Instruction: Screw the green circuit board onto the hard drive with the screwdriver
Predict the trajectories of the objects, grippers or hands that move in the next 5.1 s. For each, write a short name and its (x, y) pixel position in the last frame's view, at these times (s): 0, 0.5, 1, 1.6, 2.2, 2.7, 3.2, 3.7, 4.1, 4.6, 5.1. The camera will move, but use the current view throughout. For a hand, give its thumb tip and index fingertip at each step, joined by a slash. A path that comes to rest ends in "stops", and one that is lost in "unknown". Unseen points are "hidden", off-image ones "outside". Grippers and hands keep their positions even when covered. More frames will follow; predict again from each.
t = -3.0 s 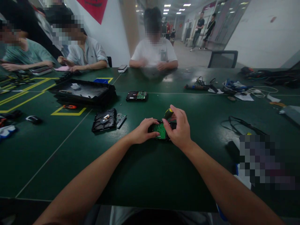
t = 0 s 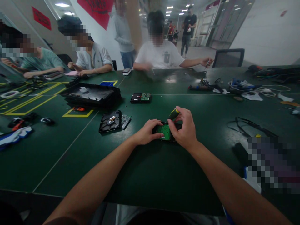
black and yellow screwdriver: (173, 114) (174, 115) (175, 114) (175, 114) (175, 115) (175, 114) (175, 113) (179, 110) stops
hard drive with green circuit board: (167, 132) (167, 132) (168, 132) (168, 132) (168, 133) (168, 132) (168, 132) (173, 130) stops
left hand: (163, 135)/(165, 125) (163, 135)/(165, 125) (163, 136)/(164, 125) (163, 138)/(165, 124) (163, 138)/(164, 125) (164, 138)/(164, 126) (165, 137)/(164, 125) (170, 135)/(169, 123) (170, 136)/(169, 123) (169, 131)/(169, 123) (170, 131)/(169, 124)
right hand: (171, 121)/(176, 106) (172, 121)/(176, 105) (172, 121)/(178, 105) (172, 121)/(178, 105) (171, 121)/(177, 106) (171, 121)/(177, 106) (172, 119)/(177, 104) (177, 116)/(181, 102) (178, 115)/(182, 102) stops

